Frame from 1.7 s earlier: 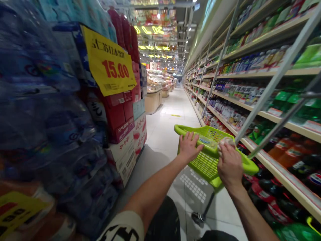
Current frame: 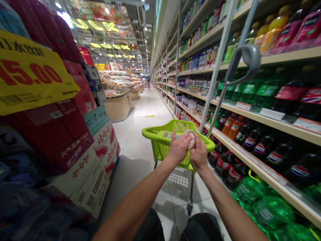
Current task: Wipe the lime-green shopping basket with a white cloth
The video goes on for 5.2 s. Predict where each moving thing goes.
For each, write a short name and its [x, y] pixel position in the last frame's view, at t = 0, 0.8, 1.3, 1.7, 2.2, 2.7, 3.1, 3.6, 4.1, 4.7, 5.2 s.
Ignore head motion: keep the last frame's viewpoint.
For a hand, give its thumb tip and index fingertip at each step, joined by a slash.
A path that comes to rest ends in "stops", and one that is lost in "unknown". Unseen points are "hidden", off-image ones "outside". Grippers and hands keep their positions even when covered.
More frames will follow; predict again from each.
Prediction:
white patterned cloth: [191, 139] [170, 135] [188, 141] [185, 140] [190, 139] [185, 135] [188, 138] [175, 134] [162, 135] [157, 136] [176, 144]
left hand: [186, 143]/[190, 138] [171, 139]/[173, 134] [183, 144]/[186, 140] [183, 144]/[185, 139] [188, 143]/[190, 140] [184, 139]/[187, 136] [183, 143]/[188, 139] [176, 139]/[179, 135] [164, 139]/[167, 134] [157, 137]/[159, 135] [174, 148]/[177, 144]
right hand: [192, 145]/[194, 133] [192, 146]/[194, 135] [192, 148]/[194, 137] [193, 149]/[194, 138] [197, 147]/[198, 136] [200, 143]/[202, 131] [199, 145]/[201, 134] [200, 144]/[201, 133] [199, 145]/[200, 134] [195, 145]/[196, 134] [192, 142]/[189, 137]

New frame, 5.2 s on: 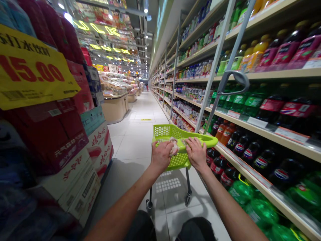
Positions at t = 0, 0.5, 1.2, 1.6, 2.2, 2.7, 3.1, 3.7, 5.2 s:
lime-green shopping cart: [176, 146] [171, 148] [174, 156] [176, 161] [177, 164] [178, 168] [179, 169] [180, 168] [179, 163]
white patterned cloth: [173, 147] [179, 153] [171, 154] [172, 158] [143, 152] [151, 158] [154, 160] [254, 163] [203, 189]
left hand: [171, 150]/[174, 146] [175, 155]/[179, 151] [170, 159]/[175, 153] [169, 161]/[173, 156] [143, 156]/[146, 152] [146, 161]/[151, 156] [147, 163]/[153, 157] [172, 169]/[170, 157] unknown
right hand: [188, 145]/[185, 141] [189, 153]/[184, 151] [210, 156]/[207, 158] [199, 162]/[198, 157] [200, 166]/[199, 161] [209, 170]/[206, 165] [210, 170]/[207, 165] [253, 176]/[244, 161] [199, 209]/[194, 196]

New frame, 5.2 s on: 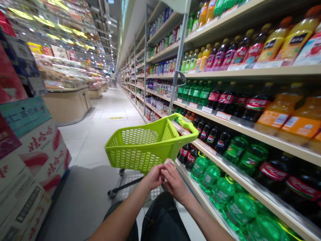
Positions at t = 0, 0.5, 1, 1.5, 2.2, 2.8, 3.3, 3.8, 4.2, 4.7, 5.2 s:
lime-green shopping cart: [148, 147] [146, 148] [146, 149] [148, 151] [150, 151] [151, 151] [152, 152] [152, 153] [154, 154] [150, 155] [150, 156]
white patterned cloth: [169, 164] [179, 140] [174, 152] [169, 162] [162, 145] [141, 163] [126, 163] [110, 154] [119, 155] [135, 158] [144, 167]
right hand: [166, 181]/[161, 171] [178, 150]/[172, 145] [178, 158]/[171, 152] [172, 164]/[164, 160] [163, 156]/[156, 152] [142, 168]/[135, 166] [125, 171]/[118, 169] [109, 169]/[103, 167] [118, 169]/[112, 167] [135, 171]/[129, 168] [143, 173]/[138, 170]

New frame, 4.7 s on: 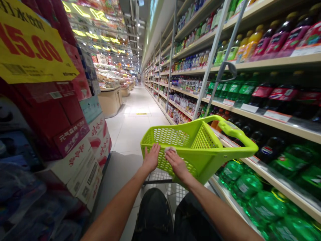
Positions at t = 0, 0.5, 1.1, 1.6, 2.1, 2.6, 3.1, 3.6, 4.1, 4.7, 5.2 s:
white patterned cloth: [170, 151] [178, 161] [195, 147] [209, 155] [221, 159] [218, 141] [228, 138] [222, 136] [217, 139] [190, 143] [193, 144]
left hand: [153, 158]/[159, 146] [162, 161]/[169, 148] [175, 162]/[183, 149] [187, 164]/[194, 151] [192, 166]/[199, 151] [185, 162]/[188, 145] [186, 163]/[186, 145] [182, 161]/[184, 145] [176, 163]/[177, 147] [176, 157]/[176, 144] [188, 147]/[191, 143]
right hand: [170, 163]/[164, 159] [177, 166]/[172, 163] [196, 161]/[188, 156] [210, 166]/[202, 160] [229, 168]/[219, 160] [225, 150]/[216, 144] [225, 147]/[217, 140] [219, 146]/[212, 140] [213, 147]/[205, 140] [191, 152]/[184, 143] [203, 145]/[200, 134]

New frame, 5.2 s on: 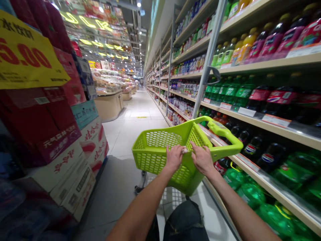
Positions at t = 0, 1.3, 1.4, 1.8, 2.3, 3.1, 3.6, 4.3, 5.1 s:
lime-green shopping cart: [177, 154] [179, 153] [179, 153] [174, 149] stops
white patterned cloth: [184, 150] [149, 152] [151, 154] [156, 161] [158, 167] [158, 163] [148, 157] [154, 161] [158, 160]
left hand: [179, 154]/[182, 149] [145, 155]/[150, 150] [148, 157]/[153, 152] [151, 166]/[157, 160] [154, 171]/[160, 166] [156, 165]/[160, 162] [151, 160]/[154, 157] [153, 162]/[156, 158] [153, 163]/[156, 156]
right hand: [194, 152]/[190, 140] [193, 148]/[190, 145] [184, 151]/[183, 148] [178, 152]/[176, 150] [171, 157]/[169, 160] [177, 163]/[173, 163] [178, 163]/[175, 163] [178, 162]/[174, 162] [172, 162]/[170, 153]

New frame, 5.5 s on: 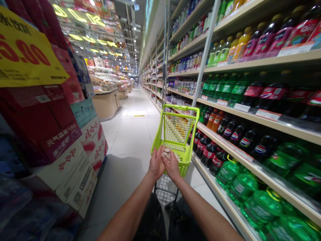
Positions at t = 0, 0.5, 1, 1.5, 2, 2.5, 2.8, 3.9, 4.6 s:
lime-green shopping cart: [175, 139] [175, 140] [179, 139] [181, 137] stops
white patterned cloth: [166, 154] [164, 155] [170, 156] [167, 171] [171, 176] [172, 170] [167, 175] [172, 171] [178, 170]
left hand: [157, 150]/[162, 144] [153, 163]/[158, 152] [162, 165]/[165, 153] [170, 158]/[169, 160] [174, 155]/[175, 156] [165, 163]/[167, 163] [155, 156]/[158, 155] [161, 157]/[162, 154] [175, 171]/[176, 165]
right hand: [164, 156]/[165, 148] [166, 161]/[162, 156] [174, 161]/[170, 154] [175, 165]/[174, 164] [172, 170]/[172, 162] [187, 159]/[182, 158] [194, 164]/[182, 166] [181, 170]/[179, 175] [185, 163]/[178, 156]

